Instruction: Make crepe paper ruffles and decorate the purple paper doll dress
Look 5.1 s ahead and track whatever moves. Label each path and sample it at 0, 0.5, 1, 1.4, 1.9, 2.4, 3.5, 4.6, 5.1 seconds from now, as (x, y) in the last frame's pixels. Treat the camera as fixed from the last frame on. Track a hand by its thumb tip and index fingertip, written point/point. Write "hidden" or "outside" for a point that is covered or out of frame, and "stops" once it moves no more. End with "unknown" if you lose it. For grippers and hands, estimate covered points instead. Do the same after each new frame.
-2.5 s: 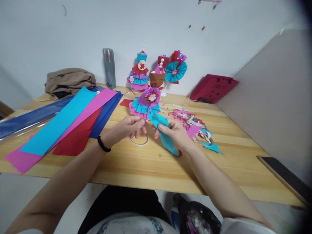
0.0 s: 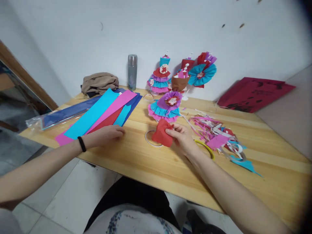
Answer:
small turquoise crepe paper strip: (122, 116) (122, 116) (122, 116) (122, 116) (122, 116) (122, 116) (122, 116) (117, 126) hidden
small red crepe paper piece: (163, 133) (159, 139) (157, 146) (153, 149) (153, 150) (151, 154) (168, 133) (121, 125) (122, 125)
large turquoise crepe paper sheet: (93, 114) (97, 109) (103, 102) (104, 105) (104, 120) (111, 110) (103, 117) (114, 101) (104, 120)
magenta crepe paper sheet: (108, 113) (108, 113) (108, 113) (108, 113) (108, 113) (108, 113) (108, 113) (102, 110) (84, 128)
long red crepe paper sheet: (108, 122) (108, 122) (108, 122) (108, 122) (108, 122) (108, 122) (108, 122) (80, 127) (94, 137)
dark blue crepe paper sheet: (132, 106) (132, 106) (132, 106) (132, 106) (132, 106) (132, 106) (132, 106) (108, 108) (119, 117)
left hand: (116, 136)/(119, 142) (112, 117)/(109, 117) (111, 110)/(106, 111) (109, 107)/(105, 109) (118, 109)/(116, 110) (131, 114)/(129, 114) (142, 129)/(144, 131) (109, 111)/(107, 111) (109, 108)/(106, 109)
right hand: (164, 130)/(165, 130) (156, 141)/(159, 140) (153, 143)/(156, 140) (151, 145)/(152, 144) (150, 147)/(150, 145) (148, 151)/(149, 148) (167, 129)/(167, 126) (123, 125)/(121, 126) (124, 126)/(122, 129)

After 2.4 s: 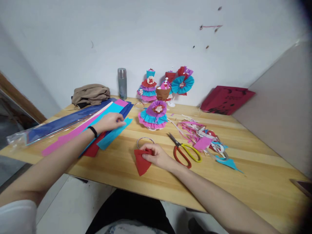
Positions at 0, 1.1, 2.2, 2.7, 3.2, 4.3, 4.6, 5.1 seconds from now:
small red crepe paper piece: (142, 161) (158, 139) (114, 134) (115, 134) (128, 150) (127, 152) (132, 151) (112, 140)
large turquoise crepe paper sheet: (102, 120) (94, 127) (105, 112) (96, 130) (96, 130) hidden hidden hidden
magenta crepe paper sheet: (76, 133) (76, 133) (93, 121) (75, 140) hidden (95, 131) (80, 139) (80, 139)
pale pink crepe paper sheet: (100, 112) (100, 112) (100, 112) (100, 112) (100, 112) (100, 112) (76, 108) (55, 116)
long red crepe paper sheet: (94, 148) (94, 148) (72, 139) (89, 147) stops
dark blue crepe paper sheet: (124, 113) (124, 113) (99, 119) (109, 127) stops
left hand: (123, 123)/(121, 123) (134, 137)/(136, 139) (101, 122)/(99, 121) (101, 118)/(98, 120) unknown
right hand: (140, 158)/(141, 156) (156, 135)/(156, 133) (115, 134)/(113, 135) (116, 135)/(114, 138) (130, 150)/(124, 152) (129, 153)/(124, 155) (128, 142)/(123, 143) (113, 128)/(115, 116)

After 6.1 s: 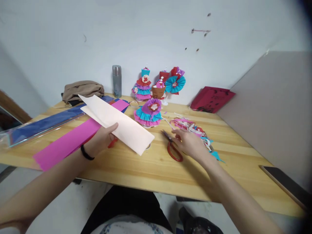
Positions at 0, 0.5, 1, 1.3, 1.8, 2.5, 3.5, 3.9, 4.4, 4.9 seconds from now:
red and yellow scissors: (173, 146) (172, 145) (171, 138) (166, 138) (153, 142) (150, 145) (147, 136) (158, 131) (171, 134) (159, 150)
pale pink crepe paper sheet: (118, 124) (125, 119) (110, 115) (114, 117) (94, 112) (102, 107) (120, 130) (130, 129) (129, 125) (129, 125)
left hand: (121, 123)/(124, 120) (124, 123)/(128, 115) (108, 118)/(113, 109) (109, 119)/(114, 110) (93, 112)/(93, 105) (92, 119)/(91, 120) (116, 126)/(116, 121) (127, 122)/(131, 123) (123, 120)/(125, 116) (119, 118)/(125, 114)
right hand: (172, 137)/(170, 133) (173, 143)/(172, 139) (169, 139)/(169, 132) (161, 142)/(157, 136) (148, 147)/(146, 134) (146, 149)/(142, 137) (135, 138)/(140, 133) (146, 137)/(151, 130) (169, 142)/(162, 139) (163, 150)/(153, 162)

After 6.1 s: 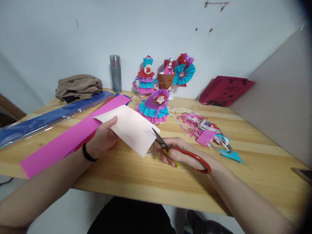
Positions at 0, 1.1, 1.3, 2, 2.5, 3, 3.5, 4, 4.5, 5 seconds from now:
red and yellow scissors: (174, 151) (173, 150) (173, 151) (174, 151) (175, 150) (178, 149) stops
left hand: (118, 116)/(127, 116) (119, 115)/(129, 116) (120, 115)/(129, 116) (121, 116)/(130, 116) (129, 125)/(130, 109) (128, 124)/(127, 107) (128, 124)/(129, 110) (131, 125)/(131, 113) stops
right hand: (168, 152)/(158, 155) (167, 153)/(160, 156) (166, 154)/(161, 157) (162, 155)/(164, 157) (170, 155)/(165, 156) (173, 153)/(168, 155) (174, 153)/(171, 157) (173, 151)/(171, 156) (173, 152)/(170, 156) (171, 151)/(173, 156)

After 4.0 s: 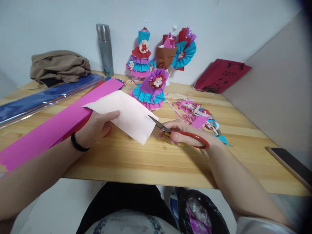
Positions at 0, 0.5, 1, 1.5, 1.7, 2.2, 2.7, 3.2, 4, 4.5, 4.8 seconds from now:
left hand: (124, 110)/(124, 97) (123, 111)/(124, 97) (124, 111)/(124, 99) (125, 115)/(126, 102) (126, 115)/(126, 101) (126, 116)/(127, 101) (127, 116)/(129, 103) (127, 116)/(128, 105) (127, 115)/(127, 101) (122, 111)/(123, 99) (125, 112)/(126, 102)
right hand: (170, 136)/(166, 142) (169, 137)/(165, 141) (167, 137)/(168, 141) (165, 139)/(158, 141) (167, 138)/(157, 141) (169, 136)/(161, 141) (168, 138)/(163, 142) (170, 140)/(162, 143) (167, 147)/(161, 142) (178, 141)/(157, 137) (182, 140)/(157, 138)

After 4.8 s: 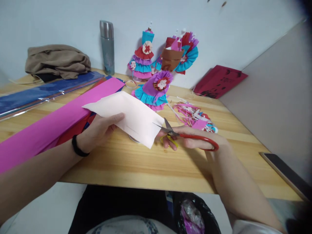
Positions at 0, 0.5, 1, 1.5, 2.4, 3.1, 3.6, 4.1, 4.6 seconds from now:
left hand: (129, 113)/(129, 102) (132, 116)/(130, 101) (132, 115)/(130, 103) (131, 116)/(133, 107) (131, 116)/(134, 105) (135, 120)/(134, 107) (135, 121)/(135, 109) (135, 122)/(134, 113) (134, 123)/(133, 113)
right hand: (187, 145)/(160, 141) (176, 143)/(160, 141) (177, 143)/(162, 144) (176, 141)/(164, 144) (173, 141)/(166, 144) (170, 147)/(161, 145) (170, 143)/(161, 144) (167, 143)/(165, 145) (178, 147)/(164, 147)

